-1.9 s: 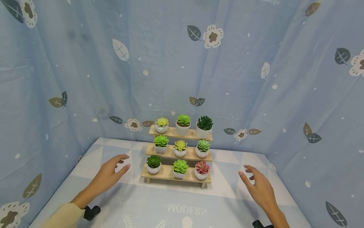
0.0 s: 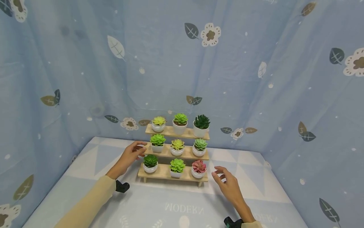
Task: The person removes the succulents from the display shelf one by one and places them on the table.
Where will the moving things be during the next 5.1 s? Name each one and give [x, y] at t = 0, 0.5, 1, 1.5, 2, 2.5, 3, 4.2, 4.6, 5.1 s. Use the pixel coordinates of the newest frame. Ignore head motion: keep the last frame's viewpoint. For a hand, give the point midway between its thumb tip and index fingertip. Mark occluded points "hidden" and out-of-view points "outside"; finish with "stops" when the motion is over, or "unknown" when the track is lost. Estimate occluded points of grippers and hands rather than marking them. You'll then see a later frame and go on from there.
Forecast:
pink succulent in round white pot: [198, 168] [198, 168] [198, 168] [198, 168] [199, 168] [199, 168] [199, 169] [209, 172] [213, 174] [219, 177]
right hand: [212, 170] [209, 170] [204, 171] [200, 172] [199, 169] [196, 168] [196, 168] [205, 170] [210, 172] [215, 176]

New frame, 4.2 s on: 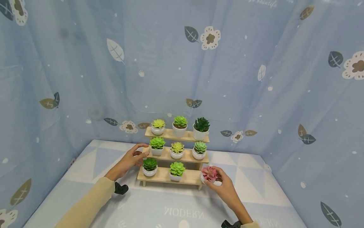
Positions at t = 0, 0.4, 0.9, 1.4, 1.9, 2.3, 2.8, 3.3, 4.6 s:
pink succulent in round white pot: [209, 175] [213, 178] [219, 181] [225, 184] [232, 190] [238, 195] [245, 199] [247, 201] [243, 203]
right hand: [205, 173] [210, 176] [216, 179] [222, 183] [228, 188] [235, 193] [242, 198] [245, 200] [244, 187]

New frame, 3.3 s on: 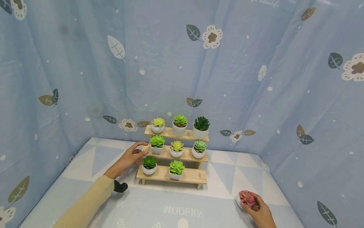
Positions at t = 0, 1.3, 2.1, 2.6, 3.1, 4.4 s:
right hand: [243, 198] [243, 185] [231, 178] [231, 176] [219, 172] [185, 166]

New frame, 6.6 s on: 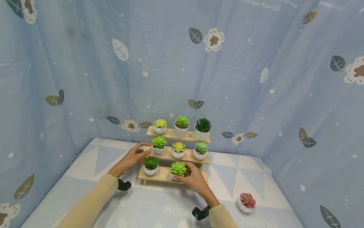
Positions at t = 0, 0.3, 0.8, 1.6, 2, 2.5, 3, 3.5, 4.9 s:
light green succulent in square white pot: [179, 170] [179, 171] [183, 173] [192, 179] [197, 186] [205, 188] [212, 193] [216, 195] [221, 199]
right hand: [175, 170] [175, 170] [180, 172] [189, 177] [194, 185] [202, 188] [208, 191] [212, 195] [218, 199]

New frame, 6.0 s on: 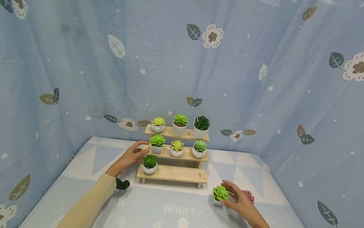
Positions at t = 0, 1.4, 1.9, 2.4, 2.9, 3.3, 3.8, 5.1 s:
right hand: [220, 190] [206, 173] [193, 171] [180, 172] [169, 171] [162, 168] [155, 168] [147, 164]

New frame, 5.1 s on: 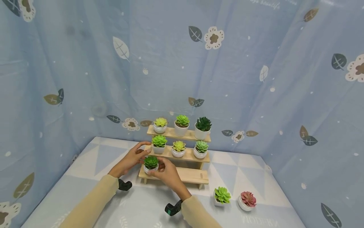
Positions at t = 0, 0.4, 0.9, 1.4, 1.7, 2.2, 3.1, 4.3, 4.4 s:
dark green rosette succulent in round white pot: [151, 165] [151, 166] [151, 165] [151, 166] [151, 167] [154, 167] [161, 169] [170, 173] [171, 174]
right hand: [149, 164] [149, 165] [148, 165] [148, 166] [148, 166] [152, 166] [159, 167] [167, 172] [168, 173]

